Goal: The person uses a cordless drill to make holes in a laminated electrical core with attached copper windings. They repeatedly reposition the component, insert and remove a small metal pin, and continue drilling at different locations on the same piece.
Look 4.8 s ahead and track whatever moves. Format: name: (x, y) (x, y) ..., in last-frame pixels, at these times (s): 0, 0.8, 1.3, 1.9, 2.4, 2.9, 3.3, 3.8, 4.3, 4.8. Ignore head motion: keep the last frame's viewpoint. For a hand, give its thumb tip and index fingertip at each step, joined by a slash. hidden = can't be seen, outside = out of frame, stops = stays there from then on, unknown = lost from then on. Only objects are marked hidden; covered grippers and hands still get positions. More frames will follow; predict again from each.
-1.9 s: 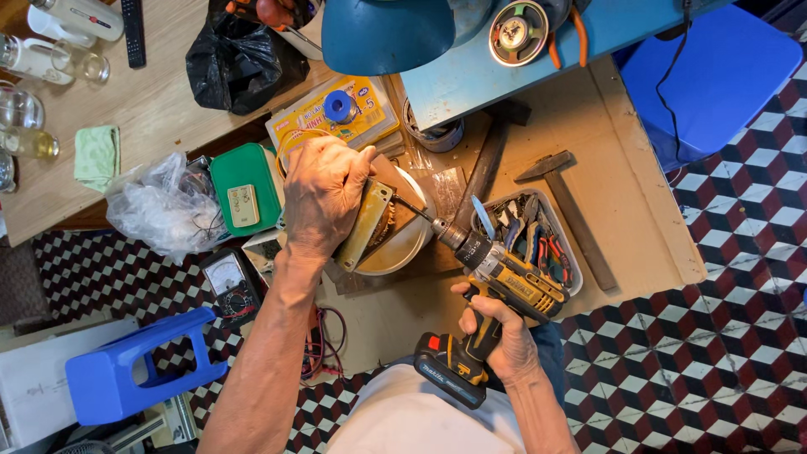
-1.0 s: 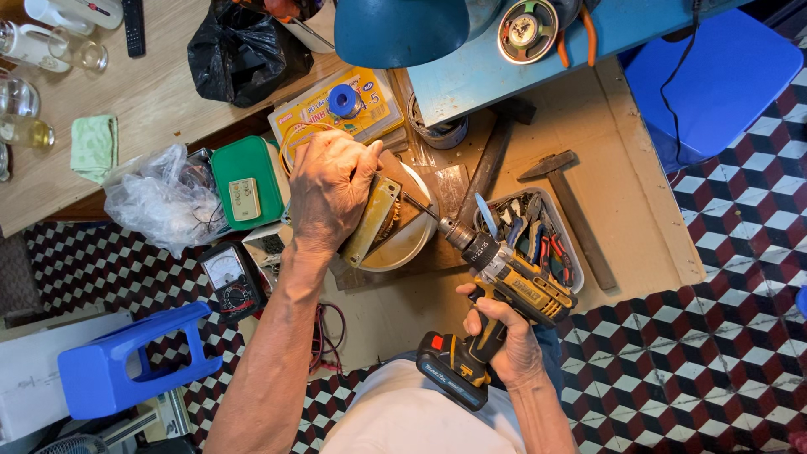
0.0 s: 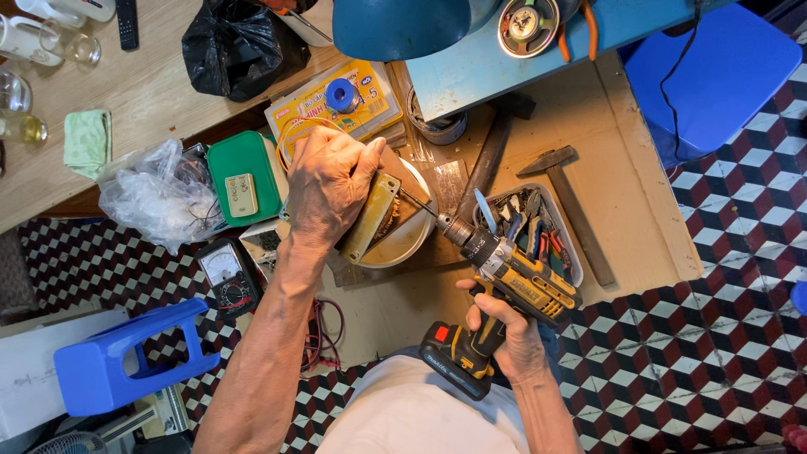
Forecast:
yellow and black cordless drill: (509, 285) (515, 285) (536, 285) (557, 246) (489, 300) stops
laminated transformer core with copper windings: (359, 208) (365, 216) (365, 209) (405, 198) (405, 198) (426, 191) (444, 193) (420, 223) (423, 211) (436, 201)
thin brown rectangular board: (403, 182) (403, 182) (403, 182) (403, 182) (395, 228) (445, 227) (477, 228) (449, 236) (421, 244) (433, 229)
left hand: (383, 145)/(370, 158) (386, 150)/(374, 161) (366, 148)/(358, 137) (252, 163)/(255, 125) (292, 254)/(314, 246) (351, 274)/(319, 228) (385, 259)/(331, 228) (320, 283)/(288, 228) (339, 284)/(281, 219) (339, 277)/(311, 219)
right hand: (483, 299)/(479, 274) (487, 296)/(485, 272) (512, 291)/(511, 267) (548, 260)/(546, 260) (399, 227)/(411, 218) (334, 258)/(345, 161) (351, 256)/(330, 159) (332, 236)/(366, 178) (344, 222)/(371, 186) (351, 213)/(378, 188)

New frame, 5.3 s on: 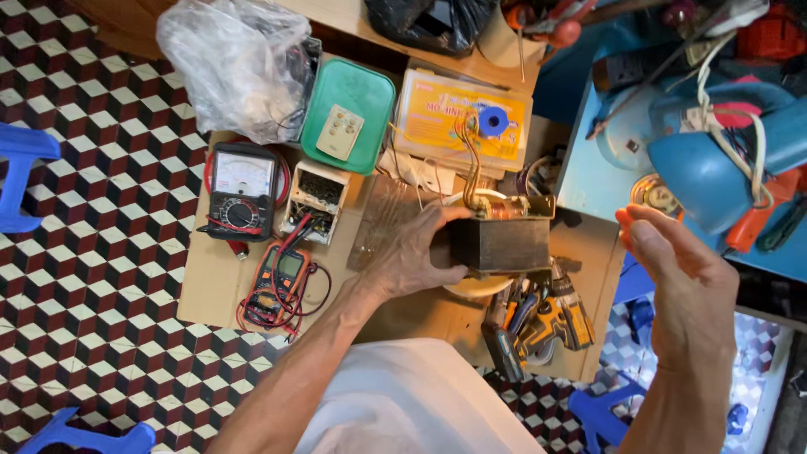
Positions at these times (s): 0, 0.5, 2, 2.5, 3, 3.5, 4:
laminated transformer core with copper windings: (507, 240) (506, 227) (497, 255) (507, 243) (519, 242) (475, 229) (477, 237)
thin brown rectangular board: (448, 246) (449, 240) (436, 262) (452, 248) hidden hidden hidden
left hand: (465, 269)/(470, 213) (485, 273)/(489, 192) (485, 262)/(483, 192) (475, 257)/(478, 198) (486, 263)/(498, 206) (481, 260)/(491, 201) (514, 267)/(521, 223)
right hand: (636, 233)/(632, 212) (540, 280)/(543, 255) (551, 268)/(548, 249) (480, 249)/(590, 191) (547, 245)/(595, 201) (524, 232)/(523, 193) (625, 276)/(637, 261)

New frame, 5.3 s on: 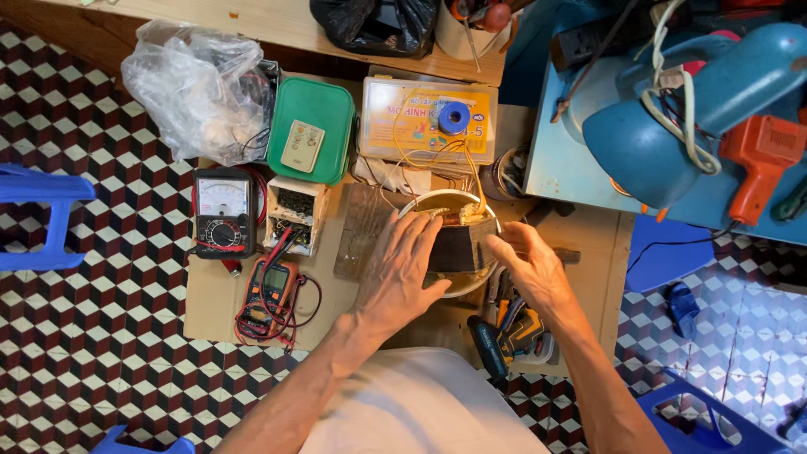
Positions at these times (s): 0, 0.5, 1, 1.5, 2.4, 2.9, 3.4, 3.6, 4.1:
laminated transformer core with copper windings: (459, 245) (482, 235) (498, 230) (465, 326) (305, 306) (332, 298) (320, 312) stops
thin brown rectangular board: hidden hidden hidden (433, 243) (433, 243) (446, 237) (483, 258) (453, 242) (454, 240)
left hand: (446, 282)/(435, 218) (450, 273)/(452, 215) (455, 270)/(458, 228) (426, 379)/(433, 309) (327, 282)/(346, 251) (335, 280)/(351, 240) (353, 270)/(351, 236) (398, 252)/(390, 226) (409, 259)/(403, 229)
right hand: (496, 239)/(509, 226) (501, 266)/(500, 208) (506, 263)/(491, 211) (504, 354)/(494, 298) (372, 314)/(377, 273) (431, 238)/(473, 221) (541, 278)/(548, 249) (505, 248)/(520, 223) (510, 249)/(517, 228)

